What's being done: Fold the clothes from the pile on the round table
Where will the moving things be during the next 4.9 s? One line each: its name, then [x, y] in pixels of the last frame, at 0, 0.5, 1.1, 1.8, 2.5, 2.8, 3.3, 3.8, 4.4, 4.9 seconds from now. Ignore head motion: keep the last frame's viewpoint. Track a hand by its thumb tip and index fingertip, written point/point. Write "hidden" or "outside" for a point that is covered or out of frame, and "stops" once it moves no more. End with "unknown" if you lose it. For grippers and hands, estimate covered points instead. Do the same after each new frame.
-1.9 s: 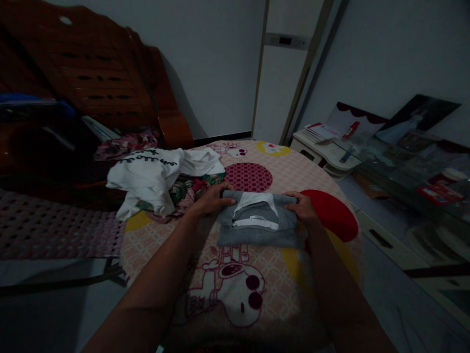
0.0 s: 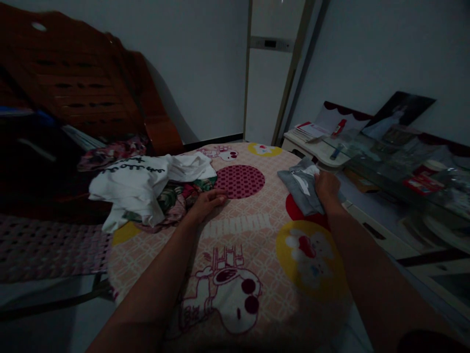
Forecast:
folded grey and white garment: [304, 187] [308, 186] [313, 188] stops
white shirt with black lettering: [131, 180] [131, 180] [131, 180] [131, 180] [131, 180] [131, 180] [128, 181] [128, 182] [127, 183] [167, 191]
left hand: [227, 199]/[227, 195] [227, 199]/[227, 196] [229, 200]/[228, 196] [228, 201]/[228, 197] [192, 181]/[183, 176] [157, 180]/[171, 177] [158, 178]/[170, 178] [165, 179]/[170, 179] [164, 180]/[169, 179] unknown
right hand: [315, 175]/[319, 178] [320, 180]/[323, 182] [306, 178]/[308, 177] [288, 183]/[291, 177] [271, 194]/[270, 189] stops

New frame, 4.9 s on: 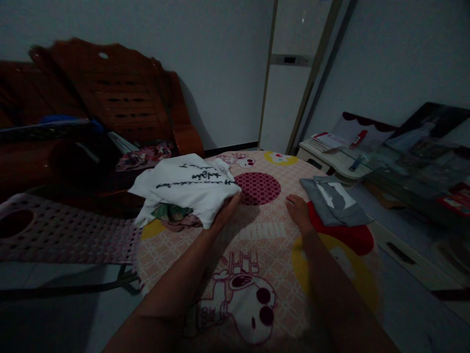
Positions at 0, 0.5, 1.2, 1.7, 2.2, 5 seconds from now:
white shirt with black lettering: [193, 192] [225, 201] [267, 196] [260, 201] [256, 200] [265, 195]
right hand: [288, 203]/[283, 199] [262, 220]/[253, 211] [297, 190]/[294, 190] [294, 191]/[290, 192] [272, 202]/[275, 190] [303, 194]/[303, 198]

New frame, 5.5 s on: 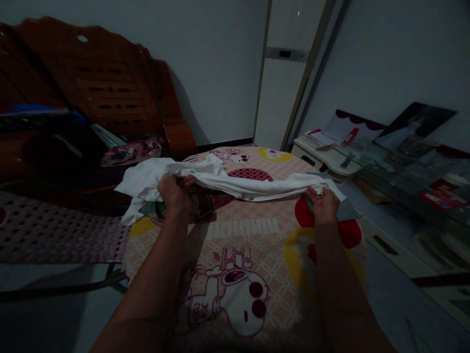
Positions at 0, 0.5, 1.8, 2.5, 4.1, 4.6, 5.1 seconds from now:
white shirt with black lettering: [251, 187] [250, 186] [254, 191] [267, 213] [259, 214] [258, 207] [260, 213]
left hand: [177, 175]/[178, 175] [232, 192]/[233, 195] [220, 192]/[215, 173] [205, 210]/[209, 206] [229, 170]/[229, 172] [232, 149]/[236, 145] [227, 176]/[228, 164]
right hand: [320, 184]/[323, 185] [281, 192]/[278, 184] [286, 195]/[291, 186] [333, 192]/[330, 190] [288, 169]/[286, 169] [294, 151]/[291, 147] [296, 176]/[292, 174]

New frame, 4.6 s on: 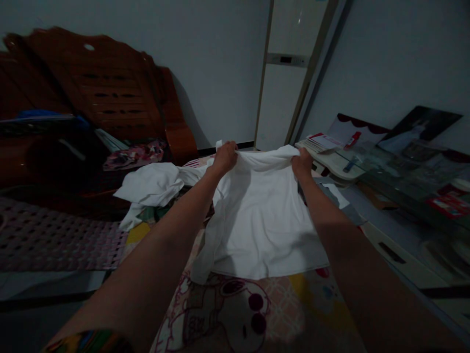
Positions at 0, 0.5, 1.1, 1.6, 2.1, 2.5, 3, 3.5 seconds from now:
white shirt with black lettering: [259, 213] [262, 219] [260, 220] [260, 220] [264, 219] stops
left hand: [233, 154]/[237, 150] [228, 182]/[229, 169] [217, 198]/[215, 190] [215, 197]/[216, 189] stops
right hand: [296, 156]/[293, 152] [299, 181]/[294, 179] [309, 209]/[312, 210] [315, 211]/[315, 211] [319, 209]/[318, 206] [249, 281]/[248, 271] [247, 279]/[247, 282] [218, 258]/[208, 255]

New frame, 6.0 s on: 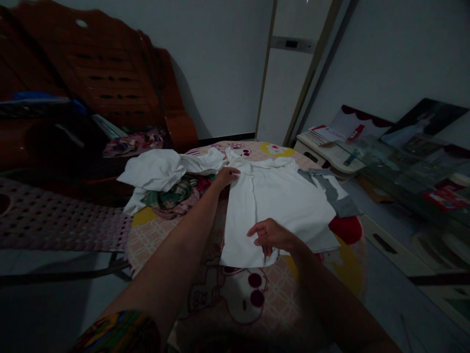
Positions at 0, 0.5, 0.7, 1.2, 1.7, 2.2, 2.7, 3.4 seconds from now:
right hand: [253, 246]/[247, 239] [253, 243]/[246, 232] [252, 242]/[245, 231] [274, 237]/[275, 237] [291, 250]/[282, 247] [294, 256]/[292, 261] [331, 231]/[330, 232] [341, 229]/[345, 227]

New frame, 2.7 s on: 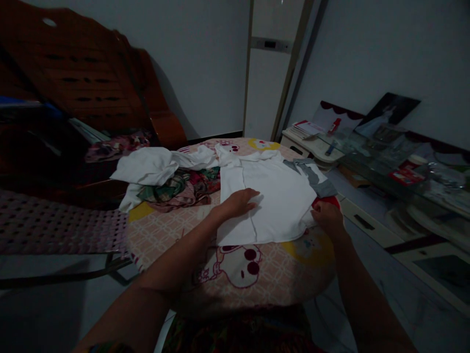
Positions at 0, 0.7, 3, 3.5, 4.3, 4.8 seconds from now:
left hand: [255, 204]/[259, 195] [277, 224]/[282, 216] [269, 219]/[274, 201] [268, 219]/[276, 210] [266, 216]/[271, 207] [269, 218]/[272, 212]
right hand: [314, 210]/[314, 211] [320, 205]/[324, 204] unknown

